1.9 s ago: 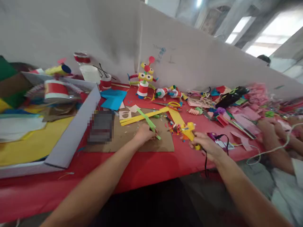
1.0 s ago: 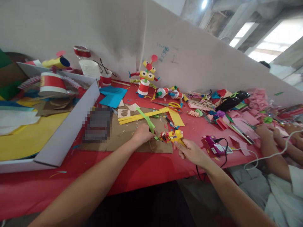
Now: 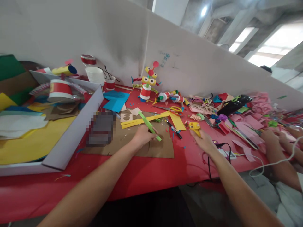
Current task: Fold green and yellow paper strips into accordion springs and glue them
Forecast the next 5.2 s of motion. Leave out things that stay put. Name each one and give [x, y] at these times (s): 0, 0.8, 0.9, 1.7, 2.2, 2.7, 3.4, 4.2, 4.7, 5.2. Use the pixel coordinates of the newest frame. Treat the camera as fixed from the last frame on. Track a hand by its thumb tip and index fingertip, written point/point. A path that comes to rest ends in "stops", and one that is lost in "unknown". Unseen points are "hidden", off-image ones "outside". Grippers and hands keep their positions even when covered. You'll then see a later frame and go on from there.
yellow hot glue gun: [195, 128] [185, 134] [186, 133] [188, 135] [188, 132] [194, 134] stops
green paper strip: [149, 125] [144, 121] [144, 121] [144, 121] [117, 111] [123, 111] [139, 117] [135, 117] [137, 117] [138, 118]
green paper strip: [151, 127] [148, 122] [149, 121] [148, 121] [146, 121] [148, 117] [158, 108] [165, 105] [159, 108] [158, 108]
left hand: [156, 136]/[158, 134] [156, 127]/[157, 126] [156, 127]/[157, 126] [157, 126]/[156, 126] [138, 108]/[135, 110] [140, 112]/[138, 113] [150, 120]/[149, 120] [147, 116]/[148, 119] [152, 118]/[150, 119] [152, 119]/[151, 119]
right hand: [191, 131]/[192, 133] [184, 138]/[181, 145] [184, 138]/[182, 144] [187, 141]/[185, 145] [189, 132]/[188, 127] [155, 124]/[155, 125] [159, 116]/[158, 118] [163, 115]/[163, 115] [156, 119]/[155, 120] [155, 119]/[156, 121]

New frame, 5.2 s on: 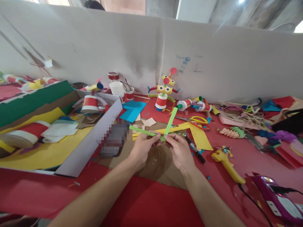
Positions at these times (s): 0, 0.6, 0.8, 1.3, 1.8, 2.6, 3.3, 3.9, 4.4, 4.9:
green paper strip: [146, 132] [146, 132] [145, 133] [145, 132] [146, 131] [146, 130] [176, 143] [181, 141] [180, 132] [180, 130]
green paper strip: [170, 122] [171, 122] [170, 123] [169, 121] [171, 122] [171, 121] [168, 121] [162, 119] [154, 120] [154, 122]
left hand: [162, 135]/[162, 135] [163, 139]/[163, 137] [162, 138]/[160, 135] [163, 139]/[162, 135] [163, 139]/[161, 134] [163, 139]/[161, 132] [163, 140]/[160, 137] [162, 136]/[160, 133] [162, 136]/[161, 136] [163, 136]/[163, 141]
right hand: [166, 136]/[167, 137] [166, 136]/[167, 137] [166, 136]/[167, 136] [165, 137]/[166, 138] [165, 138]/[165, 139] [165, 137]/[166, 139] [163, 141]/[165, 139] [163, 141]/[162, 135] [165, 137]/[164, 139] [165, 136]/[164, 138]

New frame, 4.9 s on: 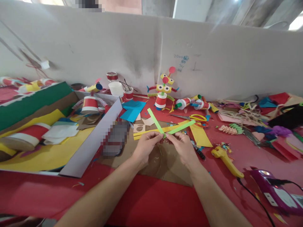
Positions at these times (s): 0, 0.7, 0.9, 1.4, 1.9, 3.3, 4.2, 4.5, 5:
green paper strip: [180, 128] [176, 121] [176, 120] [172, 119] [171, 118] [166, 119] [159, 119] [157, 121] [149, 126]
green paper strip: [155, 121] [151, 124] [150, 124] [147, 128] [147, 129] [179, 144] [182, 132] [181, 129] [174, 121]

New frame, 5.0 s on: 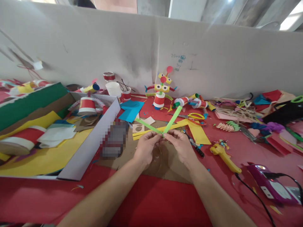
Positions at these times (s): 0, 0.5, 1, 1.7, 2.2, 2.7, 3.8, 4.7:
green paper strip: [148, 126] [152, 125] [166, 137] [178, 131] [178, 129] [175, 124] [174, 118] [167, 119]
green paper strip: [173, 120] [175, 118] [169, 117] [158, 117] [155, 118] [151, 125] [150, 129] [178, 141]

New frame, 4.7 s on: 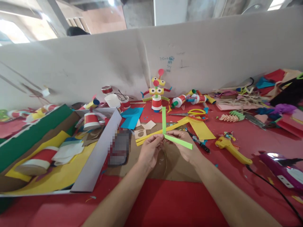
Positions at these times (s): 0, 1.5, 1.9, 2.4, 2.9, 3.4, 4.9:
green paper strip: [164, 120] [150, 130] [149, 132] [149, 135] [146, 134] [148, 135] [174, 142]
green paper strip: [178, 141] [170, 126] [167, 122] [166, 123] [163, 122] stops
right hand: [166, 136]/[163, 135] [170, 129]/[167, 136] [165, 136]/[164, 138] [164, 137]/[165, 138] [164, 136]/[164, 136] [164, 137]/[165, 139] [164, 139]/[162, 139]

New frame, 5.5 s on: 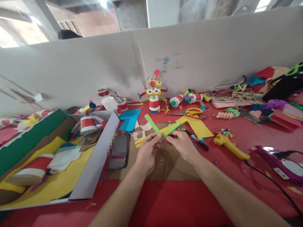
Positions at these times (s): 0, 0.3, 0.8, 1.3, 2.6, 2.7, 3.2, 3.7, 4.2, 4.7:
green paper strip: [172, 129] [171, 129] [169, 128] [166, 124] [161, 121] [163, 122] [166, 124] stops
green paper strip: [152, 124] [151, 127] [148, 128] [147, 130] [147, 132] [147, 133] [148, 134] [148, 134] [147, 133] [148, 132]
right hand: [165, 136]/[164, 139] [164, 137]/[163, 139] [162, 137]/[162, 138] [163, 136]/[162, 138] [167, 133]/[169, 125] [163, 136]/[162, 133] [164, 137]/[167, 144] [164, 136]/[162, 137] stops

